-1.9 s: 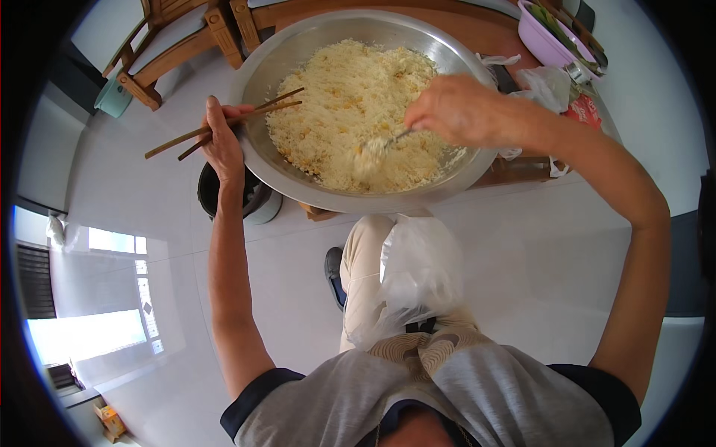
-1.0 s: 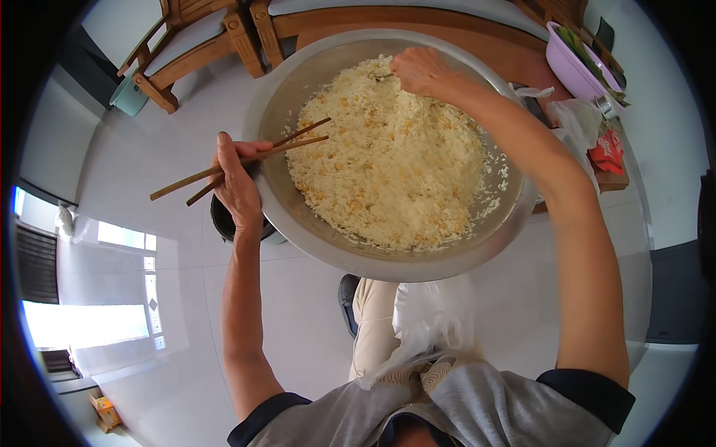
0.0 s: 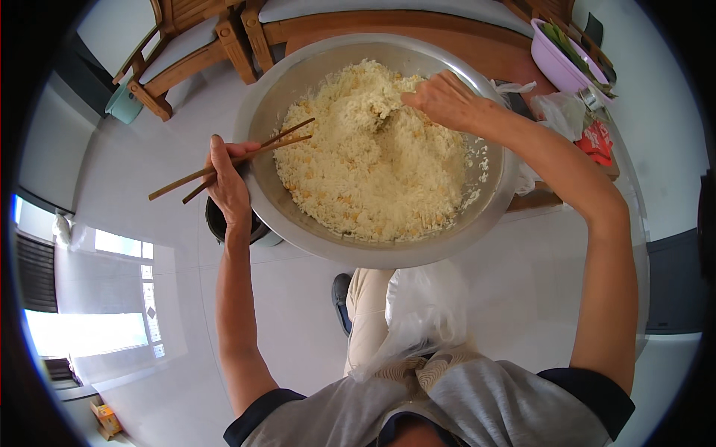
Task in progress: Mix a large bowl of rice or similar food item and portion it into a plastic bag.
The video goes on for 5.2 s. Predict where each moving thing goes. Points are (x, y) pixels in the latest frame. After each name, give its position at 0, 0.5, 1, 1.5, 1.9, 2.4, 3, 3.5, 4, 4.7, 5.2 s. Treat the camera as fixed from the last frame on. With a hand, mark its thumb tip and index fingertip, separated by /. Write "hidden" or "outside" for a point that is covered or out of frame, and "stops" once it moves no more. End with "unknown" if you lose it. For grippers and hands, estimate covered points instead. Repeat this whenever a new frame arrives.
pair of wooden chopsticks: (238, 161) (244, 158) (239, 166) (243, 164) (238, 224) (216, 152) (235, 123) (254, 129) (263, 143) stops
metal spoon: (396, 111) (409, 136) (425, 170) (409, 99) (448, 93) (450, 115) (419, 114) (466, 127) (489, 156) (494, 157) (506, 153)
plastic bag of white powder: (424, 306) (424, 306) (424, 306) (424, 306) (424, 306) (424, 306) (424, 306) (424, 306) (424, 306) (410, 312) (422, 324)
left hand: (215, 138)/(242, 154) (211, 140)/(237, 158) (213, 135)/(238, 153) (219, 135)/(242, 152) (252, 164)/(256, 172) (223, 107)/(236, 127) (249, 99)/(237, 109) (250, 133)/(236, 133) (334, 344)/(299, 300) (378, 349)/(376, 316) (408, 383)/(389, 322)
right hand: (426, 93)/(428, 103) (419, 67)/(416, 66) (459, 161)/(461, 160) (434, 90)/(434, 95) (487, 104)/(485, 99) (489, 121)/(476, 113) (457, 115)/(450, 112) (503, 137)/(491, 126) (530, 183)/(517, 163) (531, 177)/(516, 157) (533, 189)/(526, 165)

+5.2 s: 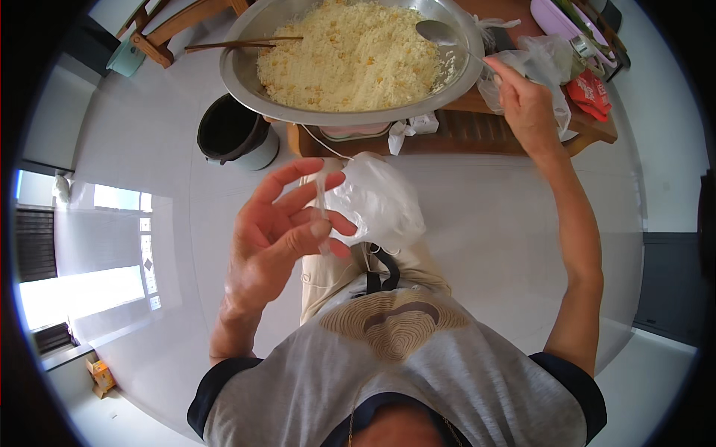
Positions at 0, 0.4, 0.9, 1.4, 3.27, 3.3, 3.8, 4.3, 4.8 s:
metal spoon: (465, 48) (396, 205) (384, 195) (379, 200) (369, 24) (366, 21) outside (411, 10) (429, 32)
plastic bag of white powder: (374, 202) (368, 199) (373, 205) (377, 201) (367, 193) (364, 192) (359, 188) (361, 191) (364, 195)
left hand: (328, 224)/(322, 164) (321, 233)/(313, 166) (322, 236)/(315, 170) (326, 231)/(319, 167) (306, 218)/(309, 170) (306, 215)/(311, 168) (299, 210)/(305, 164) (299, 214)/(303, 170) (301, 220)/(304, 175)
right hand: (498, 84)/(488, 60) (449, 212)/(429, 195) (418, 216)/(407, 195) (407, 210)/(394, 203) (404, 33)/(392, 42) (397, 26)/(386, 34) outside/(401, 4) (442, 21)/(431, 13) (467, 52)/(452, 40)

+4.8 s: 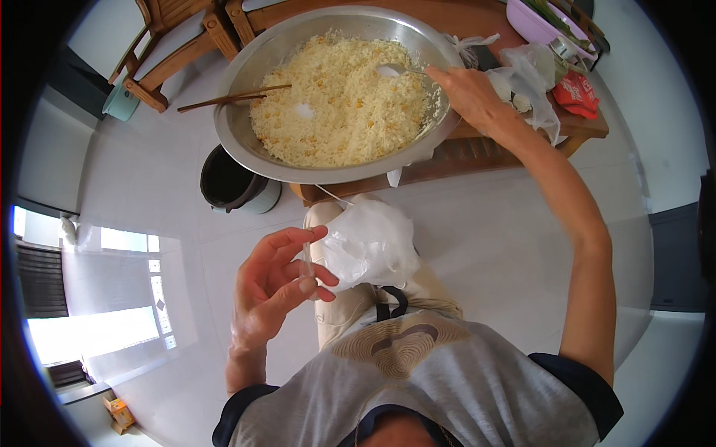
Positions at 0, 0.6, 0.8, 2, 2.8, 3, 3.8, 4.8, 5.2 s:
metal spoon: (411, 70) (434, 86) (458, 82) (378, 233) (388, 68) (372, 77) (384, 101) stops
plastic bag of white powder: (367, 244) (368, 244) (362, 247) (368, 246) (371, 245) (372, 247) (364, 254) (373, 257) (365, 265)
left hand: (313, 278)/(310, 233) (317, 275)/(313, 230) (317, 273)/(311, 226) (322, 284)/(313, 229) (313, 282)/(310, 232) (317, 281)/(312, 230) (306, 271)/(306, 233) (366, 250)/(360, 234) (340, 232)/(353, 242)
right hand: (449, 82)/(434, 73) (472, 107)/(456, 88) (488, 104)/(472, 90) (418, 242)/(403, 236) (419, 70)/(410, 71) (401, 71)/(397, 74) (422, 261)/(420, 251) (374, 248)/(363, 235) (364, 251)/(362, 246)

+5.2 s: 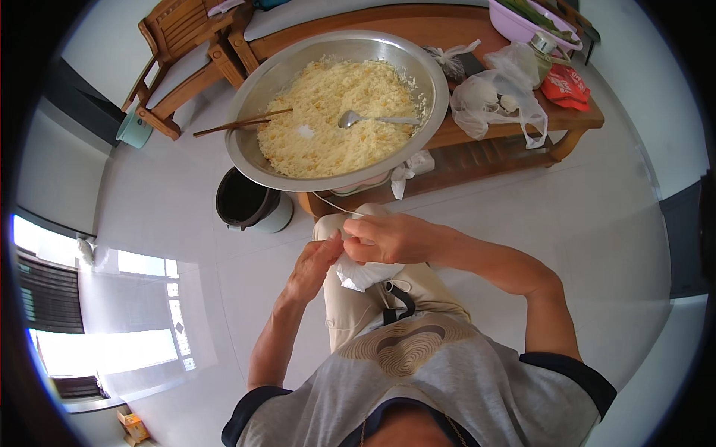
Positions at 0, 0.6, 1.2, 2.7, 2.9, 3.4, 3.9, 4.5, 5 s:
pair of wooden chopsticks: (243, 123) (243, 123) (243, 123) (243, 123) (243, 123) (242, 118) (212, 121) (230, 153) (224, 138)
metal spoon: (378, 120) (378, 120) (378, 120) (378, 120) (375, 118) (371, 119) (363, 104) (337, 109) (347, 78)
plastic bag of white powder: (366, 266) (369, 247) (399, 247) (489, 48) stops
left hand: (342, 237)/(355, 246) (287, 234)/(289, 236) (367, 193)/(367, 183) (366, 218)/(364, 204) (313, 219)/(310, 210) (228, 117)/(227, 118) (225, 112)/(222, 111) (242, 148)/(240, 140) (238, 135)/(239, 130)
right hand: (364, 253)/(361, 248) (415, 252)/(422, 249) (409, 225)/(407, 215) (451, 101)/(448, 93) (411, 124)/(398, 114) (412, 120)/(404, 115) (403, 92)/(397, 91) (371, 108)/(370, 109) (376, 75)/(374, 78)

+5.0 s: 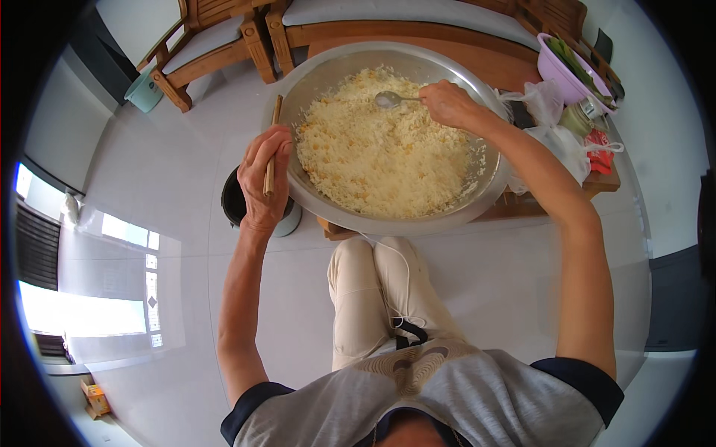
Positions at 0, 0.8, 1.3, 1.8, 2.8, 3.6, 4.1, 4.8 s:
pair of wooden chopsticks: (273, 145) (279, 139) (287, 139) (282, 138) (285, 141) stops
metal spoon: (406, 99) (391, 139) (376, 117) (348, 114) (374, 87) (424, 116) (410, 60) (450, 92)
right hand: (436, 104)/(433, 107) (433, 126)/(433, 127) (403, 109)/(401, 114) (371, 104)/(381, 112) (393, 80)/(396, 81) (448, 107)/(451, 111) (431, 55)/(433, 57) (472, 89)/(471, 89)

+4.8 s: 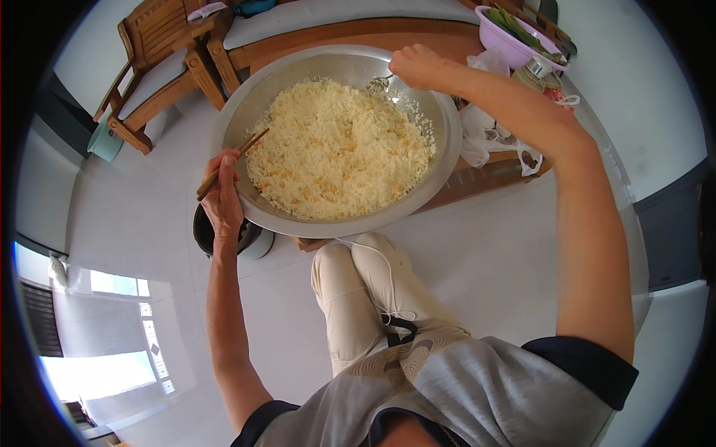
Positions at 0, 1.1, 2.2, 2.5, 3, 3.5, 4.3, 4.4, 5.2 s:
pair of wooden chopsticks: (233, 161) (229, 161) (229, 158) (230, 162) (226, 165) (225, 162) (235, 167) (231, 170) (212, 178)
metal spoon: (385, 78) (356, 161) (347, 155) (304, 169) (334, 74) (315, 133) (274, 89) (253, 113) (273, 105)
left hand: (225, 156)/(234, 155) (225, 156)/(234, 155) (225, 154)/(234, 152) (228, 158)/(236, 154) (221, 165)/(230, 158) (219, 162)/(229, 155) (223, 166)/(235, 167) (219, 169)/(231, 170) (188, 159)/(201, 156)
right hand: (406, 71)/(406, 70) (382, 141)/(381, 143) (374, 139)/(386, 135) (329, 139)/(332, 141) (363, 69)/(364, 69) (331, 118)/(339, 121) (285, 67)/(281, 65) (263, 86)/(260, 85) (283, 88)/(279, 88)

